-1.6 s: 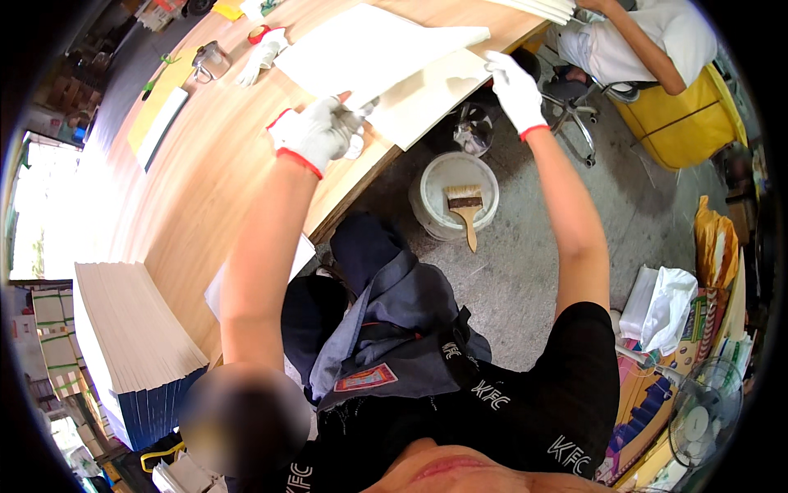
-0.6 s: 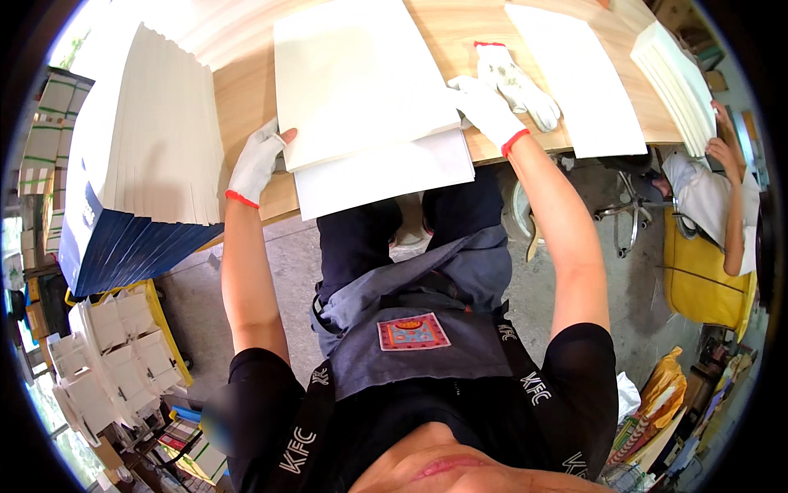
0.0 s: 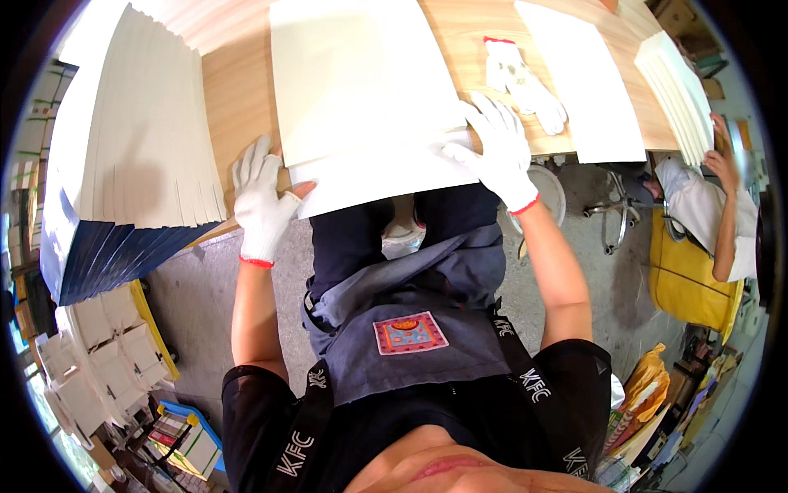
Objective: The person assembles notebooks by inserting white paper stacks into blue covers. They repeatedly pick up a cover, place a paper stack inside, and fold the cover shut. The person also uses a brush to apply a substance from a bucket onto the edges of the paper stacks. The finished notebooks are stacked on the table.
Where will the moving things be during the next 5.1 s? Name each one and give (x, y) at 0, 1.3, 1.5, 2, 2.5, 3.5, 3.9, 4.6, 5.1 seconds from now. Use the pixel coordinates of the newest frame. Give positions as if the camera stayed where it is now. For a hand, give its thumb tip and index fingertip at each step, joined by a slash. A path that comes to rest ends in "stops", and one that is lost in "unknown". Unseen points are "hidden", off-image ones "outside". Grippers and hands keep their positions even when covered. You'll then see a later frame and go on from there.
white paper stack: (363, 76) (364, 80) (365, 81) (357, 81) (360, 75) (361, 55) (360, 56) (362, 49) (359, 44)
blue cover strip with white back: (384, 176) (385, 177) (384, 175) (387, 170) (396, 160) (368, 126) (369, 125) stops
spare white glove with red cuff: (523, 86) (523, 86) (523, 86) (523, 86) (523, 86) (523, 86) (485, 82) (298, 157) (503, 76)
left hand: (310, 185)/(280, 150) (309, 185)/(280, 150) (311, 182)/(283, 146) (338, 211)/(337, 160) (326, 170)/(338, 144) (318, 135)/(383, 106) (321, 128)/(401, 112) (325, 118)/(397, 102) (360, 157)/(378, 122)
right hand: (448, 148)/(467, 105) (447, 149)/(467, 101) (447, 146)/(468, 100) (448, 146)/(464, 107) (421, 113)/(425, 96) (402, 100)/(414, 82) (487, 92)/(483, 79) (314, 169)/(306, 154) (500, 90)/(490, 69)

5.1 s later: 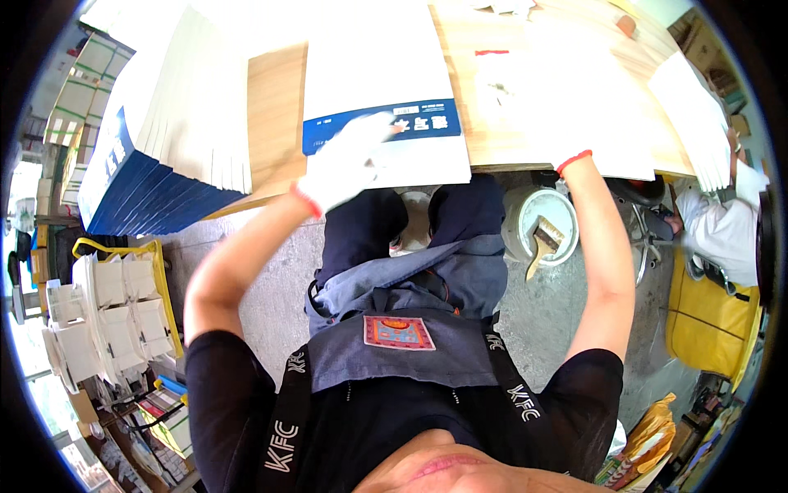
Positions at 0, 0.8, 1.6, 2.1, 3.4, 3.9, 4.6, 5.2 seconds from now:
white paper stack: (376, 59) (379, 56) (143, 34) (126, 93) (137, 83) stops
white paper stack: (603, 105) (603, 105) (603, 105) (603, 105) (597, 98) (526, 91) (388, 81) (390, 89)
blue cover strip with white back: (382, 124) (382, 112) (149, 123) (138, 135) (96, 174) stops
left hand: (370, 155)/(388, 126) (328, 113)/(333, 111) (80, 177)/(81, 164) (93, 187)/(99, 185) (584, 122)/(579, 126) (459, 77)/(449, 45) (320, 151)/(297, 126) (324, 174)/(311, 143)
right hand: (502, 105)/(493, 86) (468, 78)/(465, 70) outside (172, 56)/(209, 51) (612, 181)/(595, 178) (599, 153)/(587, 139) (462, 113)/(472, 92) (454, 151)/(475, 111)

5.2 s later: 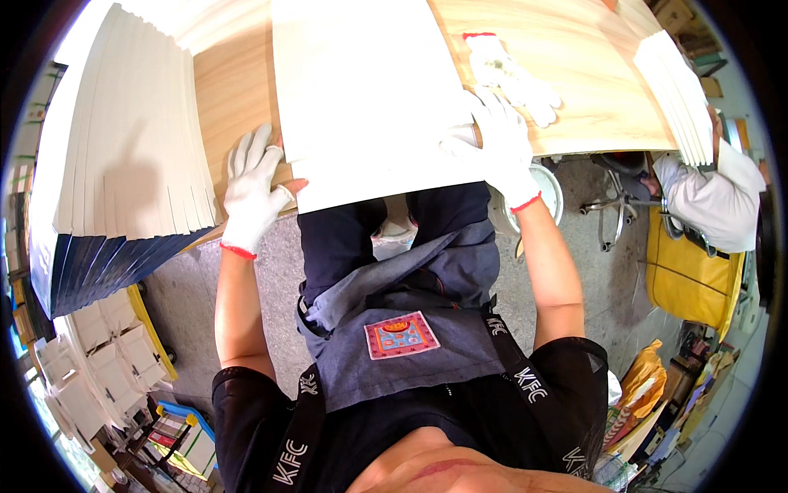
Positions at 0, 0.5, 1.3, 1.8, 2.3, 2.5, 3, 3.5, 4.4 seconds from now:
white paper stack: (366, 74) (369, 77) (372, 73) (374, 74) (374, 72) (360, 65) (370, 51) (377, 39) (387, 51)
blue cover strip with white back: (388, 173) (385, 171) (391, 173) (389, 170) (401, 166) (384, 140) (381, 119) stops
spare white glove with red cuff: (510, 78) (510, 78) (510, 78) (510, 78) (510, 78) (510, 78) (510, 78) (510, 78) (294, 153)
left hand: (299, 184)/(279, 149) (307, 182)/(284, 149) (301, 183)/(282, 148) (306, 186)/(298, 132) (329, 188)/(349, 148) (315, 156)/(317, 140) (323, 128)/(301, 123) (322, 122)/(408, 108) (330, 111)/(405, 101)
right hand: (447, 143)/(469, 96) (450, 146)/(474, 98) (445, 146)/(471, 97) (450, 143)/(475, 95) (471, 120)/(463, 95) (419, 95)/(421, 90) (414, 99)/(431, 85) (420, 87)/(427, 76) (310, 168)/(300, 150)

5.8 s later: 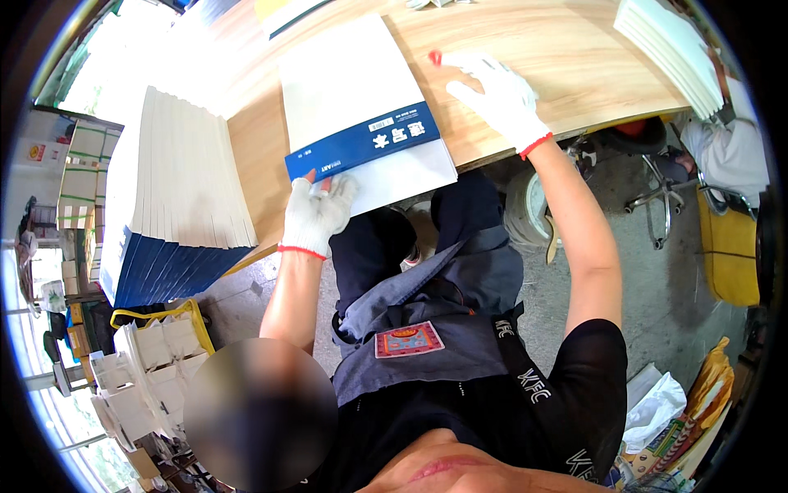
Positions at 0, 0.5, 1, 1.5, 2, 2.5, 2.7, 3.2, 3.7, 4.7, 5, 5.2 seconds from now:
white paper stack: (348, 84) (339, 80) (175, 80) (118, 179) stops
blue cover strip with white back: (363, 142) (348, 124) (217, 167) (138, 218) (142, 213) (133, 228) stops
spare white glove with red cuff: (474, 71) (490, 77) (490, 77) (490, 77) (490, 77) (479, 76) (480, 74) (243, 137) (195, 196) (225, 195) (264, 201) (255, 235)
left hand: (311, 173)/(322, 171) (301, 137)/(310, 138) (153, 226)/(163, 213) (113, 275)/(119, 276) (116, 274)/(119, 270) (137, 247)/(125, 228) (137, 234)/(127, 218) (136, 239)/(128, 228) (143, 230)/(134, 225) stops
right hand: (451, 89)/(456, 61) (410, 57)/(387, 70) (300, 44)/(299, 20) (142, 152)/(158, 133) (145, 149)/(175, 132) (453, 58)/(450, 29) (470, 85)/(464, 58) (240, 134)/(230, 119) (190, 203)/(185, 200) (216, 193)/(211, 191) (247, 199)/(243, 199) (248, 235)/(239, 232)

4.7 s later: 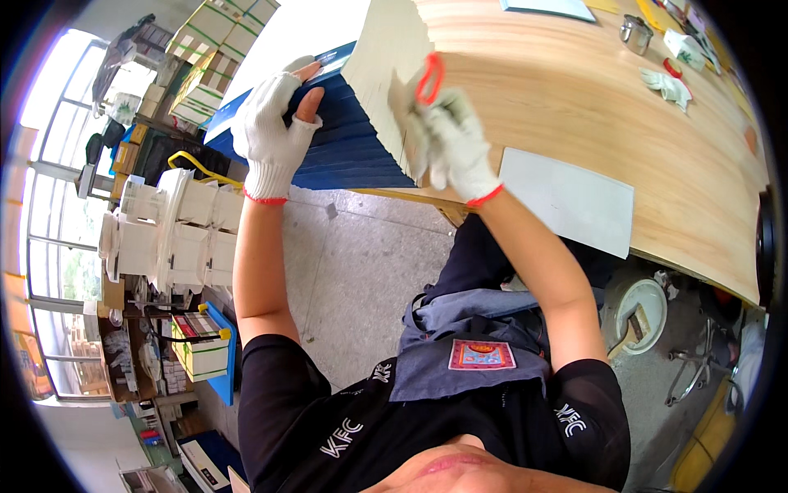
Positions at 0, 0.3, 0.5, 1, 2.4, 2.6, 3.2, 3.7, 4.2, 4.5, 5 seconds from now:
spare white glove with red cuff: (427, 121) (461, 154) (418, 176) (539, 122) (570, 130) stops
left hand: (328, 87)/(314, 70) (324, 89)/(311, 71) (328, 88)/(314, 69) (335, 88)/(318, 73) (304, 129)/(236, 126) (225, 167)/(207, 181) (236, 160)/(220, 181) (268, 159)/(250, 169) (363, 171)/(319, 176) (305, 186)/(298, 189) (364, 127)/(296, 104)
right hand: (427, 112)/(422, 107) (458, 143)/(453, 139) (420, 173)/(414, 164) (546, 116)/(545, 93) (267, 128)/(269, 94) (279, 125)/(276, 91) (289, 124)/(279, 89) (290, 129)/(275, 88) (299, 119)/(276, 90) (289, 119)/(272, 93) (264, 113)/(258, 94)

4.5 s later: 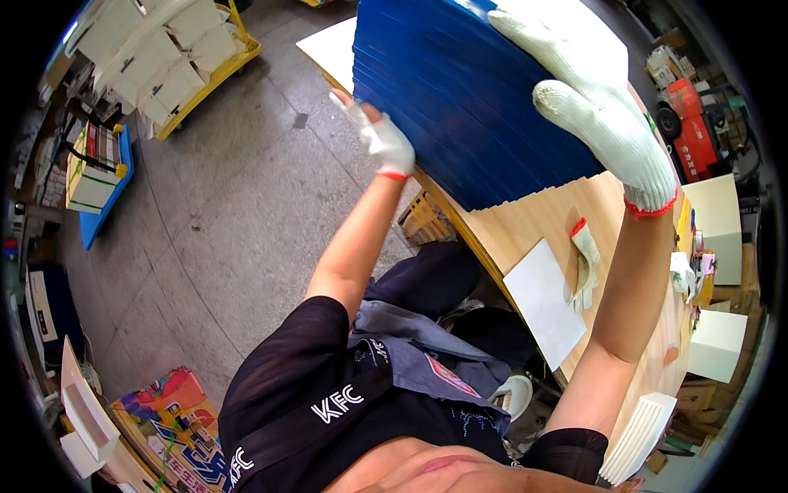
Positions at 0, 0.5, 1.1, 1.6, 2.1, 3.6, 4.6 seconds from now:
spare white glove with red cuff: (585, 263) (585, 263) (585, 263) (584, 272) (637, 295) (602, 396) (576, 412)
left hand: (362, 106)/(336, 95) (534, 159)/(510, 68) (510, 303)/(532, 305) (573, 243)/(591, 245) (640, 285)/(634, 281) (618, 378)/(616, 380) (585, 397)/(589, 398)
right hand: (523, 89)/(509, 32) (533, 63)/(511, 20) (679, 143)/(668, 87) (614, 353)/(619, 342) (563, 407)/(568, 394) (585, 438)/(587, 418) (589, 428)/(602, 418)

